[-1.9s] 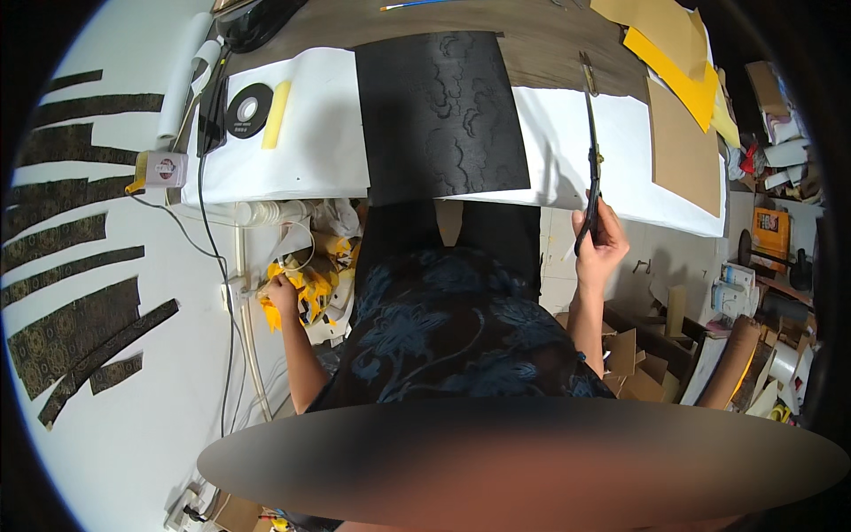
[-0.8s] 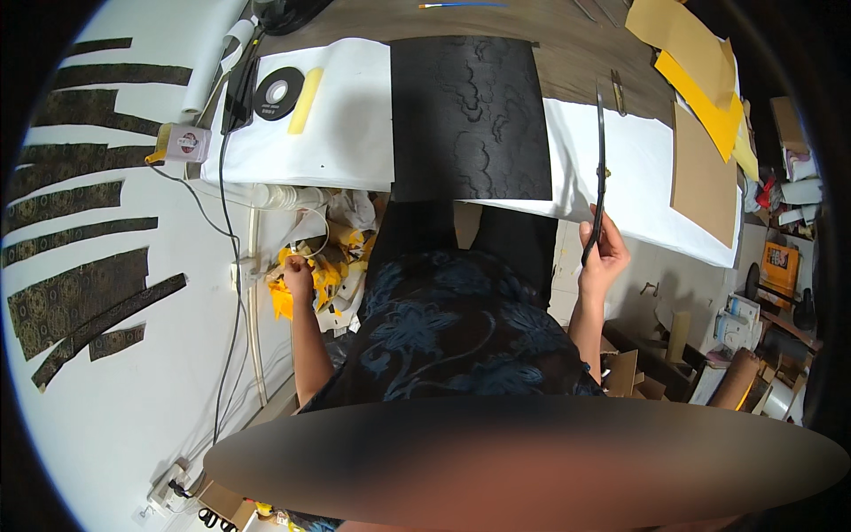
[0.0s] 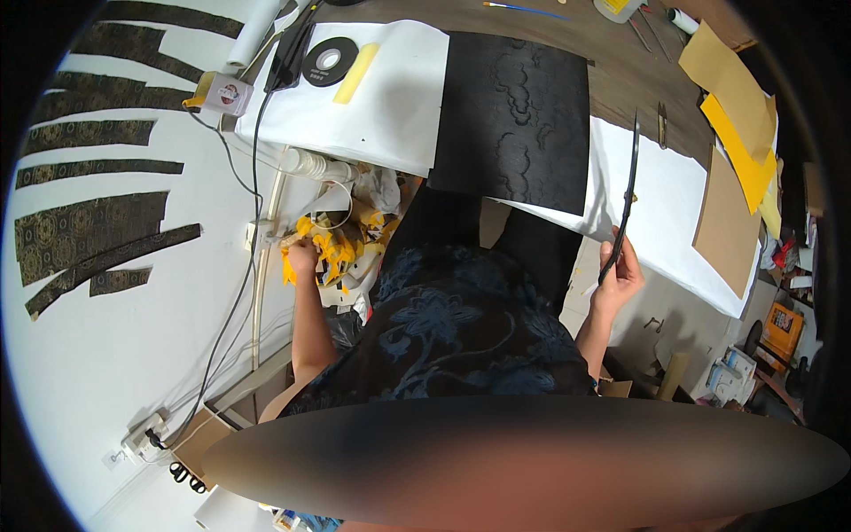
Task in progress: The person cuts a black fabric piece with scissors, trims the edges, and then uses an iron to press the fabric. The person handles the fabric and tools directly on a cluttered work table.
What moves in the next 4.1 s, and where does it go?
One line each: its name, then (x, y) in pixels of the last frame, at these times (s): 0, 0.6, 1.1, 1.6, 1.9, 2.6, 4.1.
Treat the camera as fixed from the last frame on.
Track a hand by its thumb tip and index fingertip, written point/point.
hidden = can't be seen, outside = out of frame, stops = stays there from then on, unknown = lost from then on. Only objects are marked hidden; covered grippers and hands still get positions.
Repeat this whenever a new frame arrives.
black fabric sheet: (513, 121) (513, 121) (515, 117) (572, 124) (563, 156) (595, 171) (583, 169)
large black scissors: (629, 198) (632, 197) (652, 225) (708, 206) (723, 232) (691, 153) (667, 231)
left hand: (309, 235)/(312, 245) (394, 94)/(395, 85) (481, 167)/(491, 182) (500, 218)/(512, 243) (653, 90)/(667, 56) (706, 110)/(713, 108) (696, 112)/(711, 98)
right hand: (604, 244)/(618, 230) (605, 243)/(622, 228) (619, 260)/(628, 252) (640, 196)/(667, 212) (634, 242)/(675, 247) (630, 269)/(640, 237) (632, 272)/(645, 238)

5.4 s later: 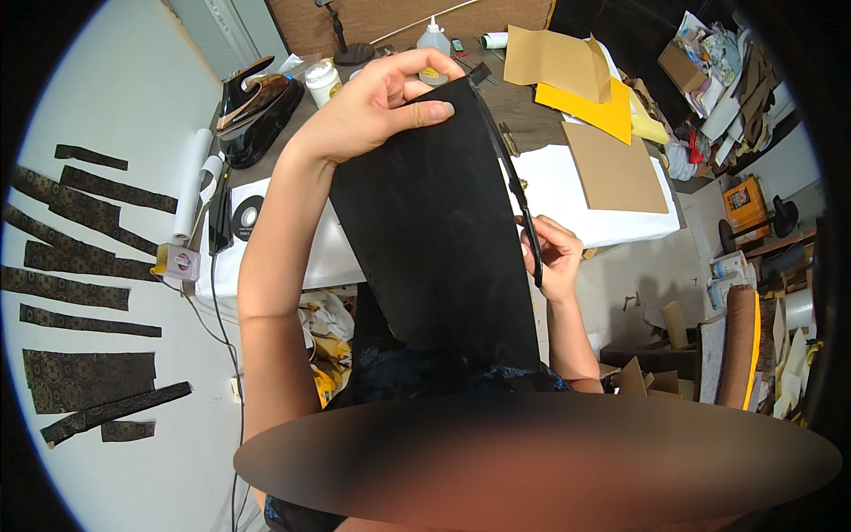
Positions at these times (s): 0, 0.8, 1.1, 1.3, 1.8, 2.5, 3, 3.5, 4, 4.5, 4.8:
large black scissors: (517, 189) (526, 173) (526, 175) (526, 174) (522, 172) (519, 176) (512, 178) (513, 180) (500, 191) stops
left hand: (451, 113)/(461, 88) (437, 122)/(450, 83) (441, 124)/(455, 83) (444, 121)/(455, 85) (439, 118)/(452, 84) (429, 123)/(446, 85) (441, 116)/(456, 82) (452, 117)/(466, 87) (456, 125)/(463, 104) (465, 124)/(470, 104) (465, 125)/(471, 104)
right hand: (514, 245)/(520, 217) (531, 231)/(541, 201) (531, 230)/(540, 199) (529, 228)/(538, 199) (525, 225)/(535, 198) (519, 228)/(527, 200) (514, 236)/(515, 208) (515, 240)/(510, 214) (500, 240)/(495, 218) (495, 234)/(494, 211) (493, 232)/(494, 211)

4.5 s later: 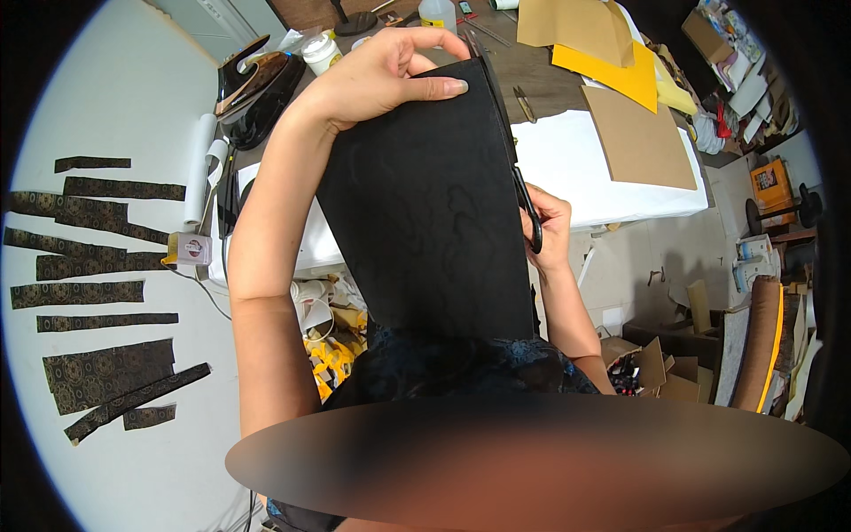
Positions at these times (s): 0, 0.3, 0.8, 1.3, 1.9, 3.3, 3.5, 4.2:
black fabric sheet: (431, 205) (430, 204) (425, 201) (356, 61) (328, 101) (288, 123) stops
large black scissors: (513, 160) (513, 160) (520, 144) (604, 170) (512, 90) (473, 195) stops
left hand: (462, 91)/(468, 68) (462, 92)/(468, 68) (449, 88)/(458, 68) (221, 83)/(229, 76) (397, 155)/(396, 136) (383, 134)/(375, 120) (385, 135)/(377, 121) (382, 134)/(385, 127)
right hand: (506, 209)/(505, 184) (505, 207)/(505, 184) (514, 206)/(513, 180) (569, 172)/(568, 183) (479, 127)/(493, 114) (479, 263)/(467, 237) stops

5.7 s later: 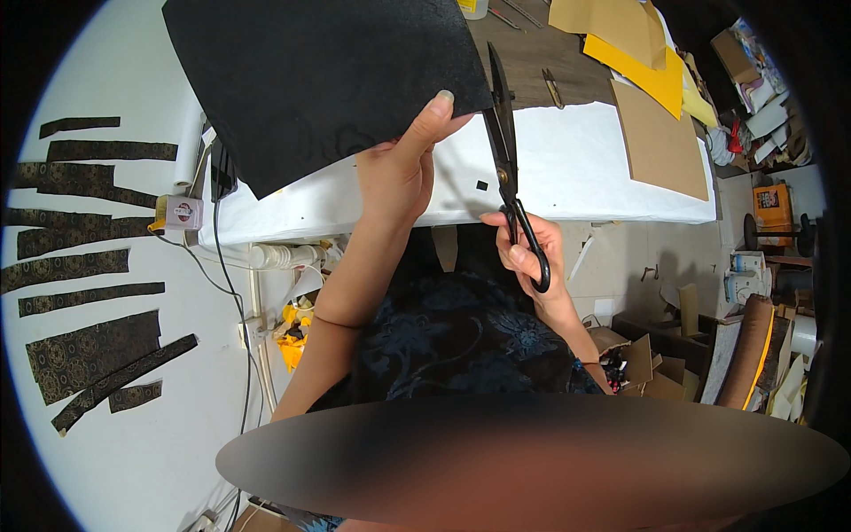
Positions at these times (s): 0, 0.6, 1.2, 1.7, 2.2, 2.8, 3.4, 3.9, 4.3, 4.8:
black fabric sheet: (324, 73) (324, 73) (323, 74) (325, 72) (323, 73) (350, 70) (409, 189) (433, 195) (429, 196) (425, 203)
large black scissors: (507, 176) (506, 177) (505, 178) (506, 178) (505, 178) (548, 129) (564, 163) (496, 112) (517, 169) (522, 186)
left hand: (440, 106)/(431, 85) (436, 107)/(429, 88) (434, 106)/(428, 90) (429, 108)/(435, 99) (429, 106)/(435, 97) (450, 133)/(443, 104) (412, 46)/(393, 44) (417, 73)/(420, 68) (422, 81)/(421, 73) (419, 89)/(419, 78)
right hand: (508, 249)/(489, 219) (508, 251)/(488, 222) (507, 251)/(488, 223) (510, 251)/(489, 226) (504, 249)/(488, 224) (521, 191)/(518, 167) (519, 223)/(532, 209) (512, 244)/(499, 216) (513, 242)/(502, 218) (524, 249)/(502, 216)

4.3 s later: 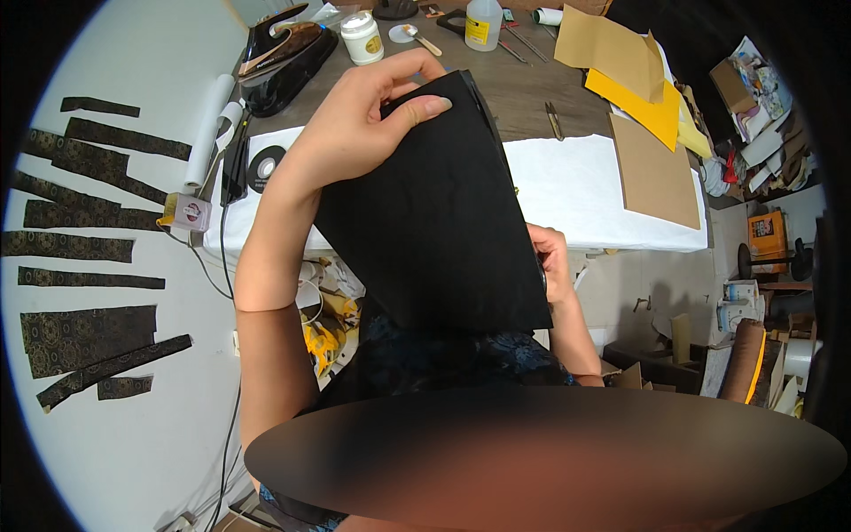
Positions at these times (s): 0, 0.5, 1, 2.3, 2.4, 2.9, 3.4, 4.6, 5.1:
black fabric sheet: (436, 213) (434, 219) (434, 218) (433, 219) (433, 219) (418, 193) (403, 132) (409, 143) (409, 143)
large black scissors: (517, 194) (520, 211) (519, 212) (518, 208) (519, 208) (587, 170) (569, 193) (562, 205) (568, 214)
left hand: (438, 107)/(437, 101) (435, 115)/(435, 105) (433, 116)/(433, 108) (443, 117)/(454, 95) (444, 116)/(454, 94) (375, 71)/(376, 56) (321, 98)/(312, 103) (471, 167)/(465, 177) (486, 212)/(480, 208)
right hand: (511, 262)/(500, 240) (520, 268)/(501, 238) (516, 266)/(502, 244) (512, 257)/(503, 251) (512, 257)/(504, 251) (567, 222)/(566, 207) (585, 247)/(591, 227) (576, 253)/(582, 235) (573, 265)/(579, 246)

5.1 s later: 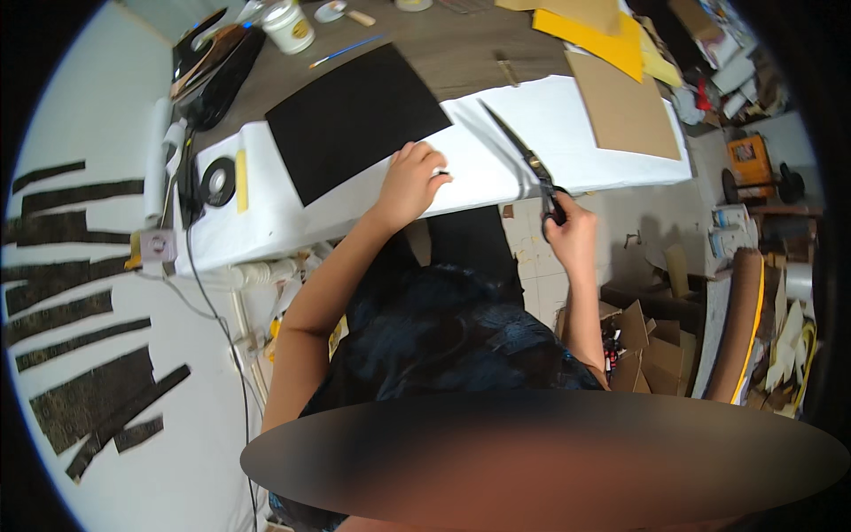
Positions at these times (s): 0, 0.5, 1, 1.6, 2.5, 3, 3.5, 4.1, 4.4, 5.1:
black fabric sheet: (355, 120) (355, 120) (355, 120) (355, 120) (353, 122) (357, 121) (353, 122) (307, 104) (259, 180) (273, 166)
large black scissors: (536, 164) (514, 136) (504, 116) (519, 110) stops
left hand: (448, 176)/(441, 173) (374, 203)/(374, 204) (267, 293)/(278, 308) (284, 342)/(291, 351) (289, 358)/(285, 361) (294, 357)/(291, 358) (293, 355)/(284, 359) (327, 229)/(328, 196) (297, 198)/(279, 189) (317, 183)/(292, 181)
right hand: (551, 215)/(555, 194) (530, 186)/(532, 172) (521, 157)/(525, 145) (536, 142)/(546, 130) (430, 107)/(434, 95) (455, 102)/(459, 92) (414, 115)/(440, 72) (405, 91)/(408, 88) (412, 55)/(407, 63) (564, 33)/(546, 3)

